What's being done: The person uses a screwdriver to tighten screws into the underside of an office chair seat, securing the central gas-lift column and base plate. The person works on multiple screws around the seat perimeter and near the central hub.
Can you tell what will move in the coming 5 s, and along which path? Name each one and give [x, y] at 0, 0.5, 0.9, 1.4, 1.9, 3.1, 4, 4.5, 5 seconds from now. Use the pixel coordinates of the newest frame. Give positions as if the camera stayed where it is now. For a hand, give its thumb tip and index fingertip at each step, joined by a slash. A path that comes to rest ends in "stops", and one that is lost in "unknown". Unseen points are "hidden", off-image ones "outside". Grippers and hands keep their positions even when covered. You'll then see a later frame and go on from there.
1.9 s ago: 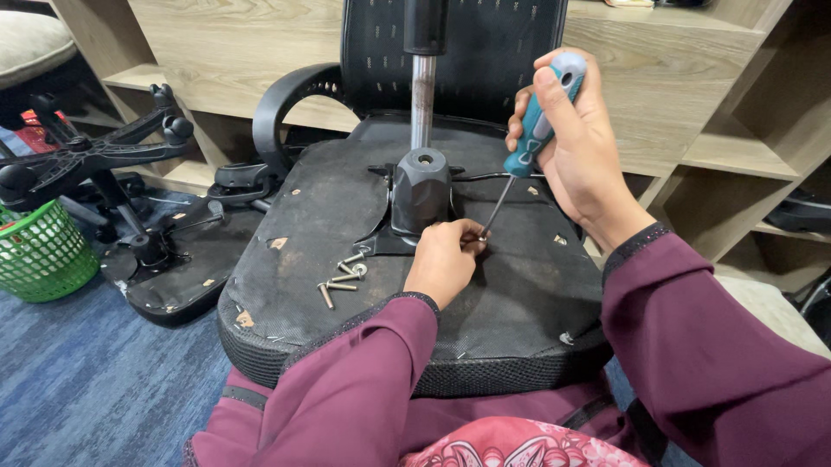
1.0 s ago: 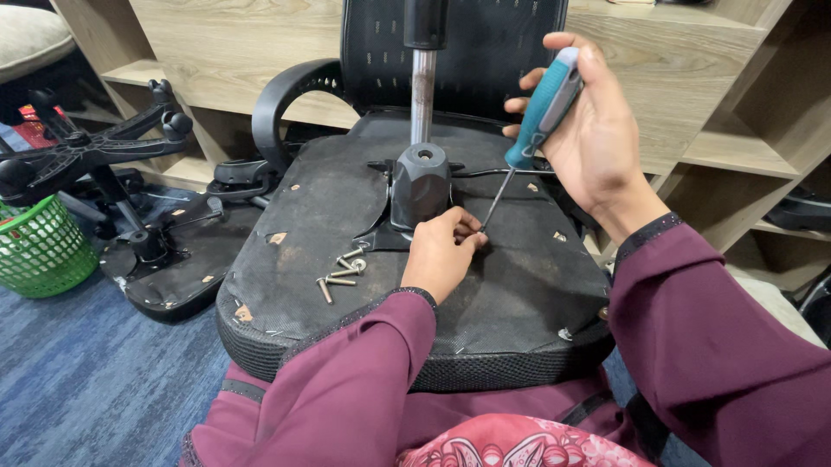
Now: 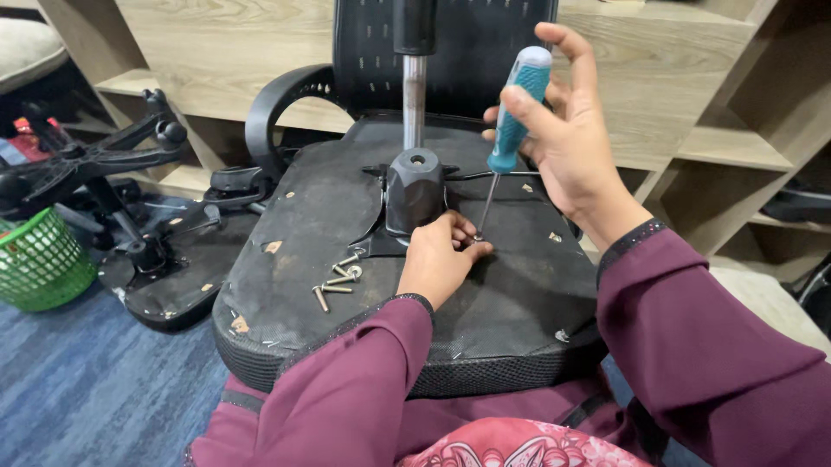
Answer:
left hand: [486, 247]/[469, 236] [481, 241]/[476, 229] [480, 237]/[474, 230] [486, 241]/[470, 231] [483, 243]/[477, 217] [457, 251]/[477, 216] stops
right hand: [513, 96]/[542, 33] [501, 93]/[528, 31] [520, 84]/[522, 34] [514, 83]/[532, 30] [512, 93]/[531, 31] [566, 80]/[540, 27] [515, 87]/[539, 41] [513, 98]/[540, 40] [513, 89]/[539, 34]

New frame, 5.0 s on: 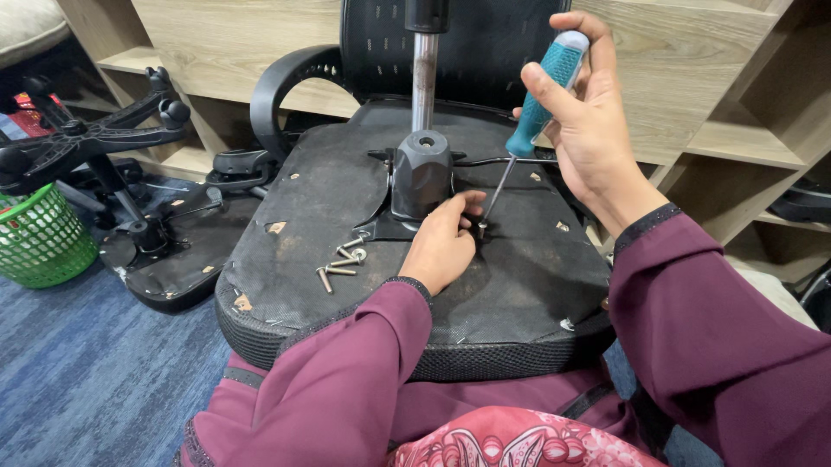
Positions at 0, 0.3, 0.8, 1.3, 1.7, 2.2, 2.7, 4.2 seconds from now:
right hand: [527, 70]/[556, 13] [550, 75]/[558, 7] [552, 72]/[559, 9] [579, 71]/[559, 13] [546, 56]/[558, 11] [552, 58]/[566, 17] [534, 69]/[546, 36] [559, 65]/[560, 21]

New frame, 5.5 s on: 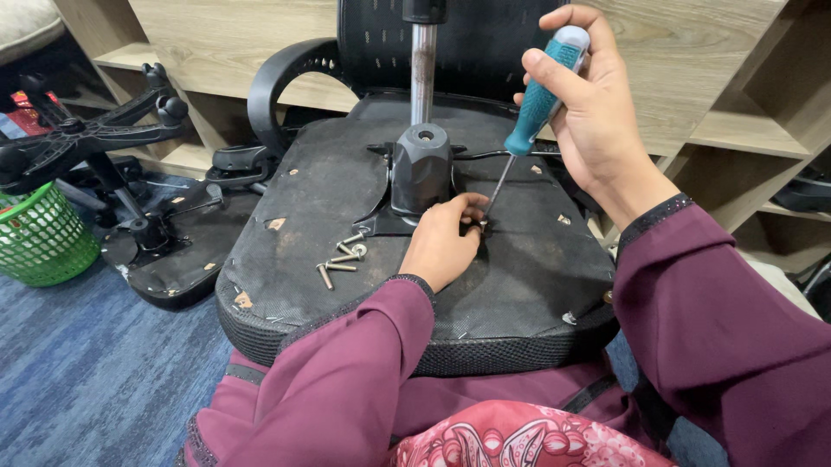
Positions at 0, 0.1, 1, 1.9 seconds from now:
right hand: [529, 56]/[547, 21] [543, 44]/[549, 9] [533, 53]/[537, 1] [579, 58]/[559, 7]

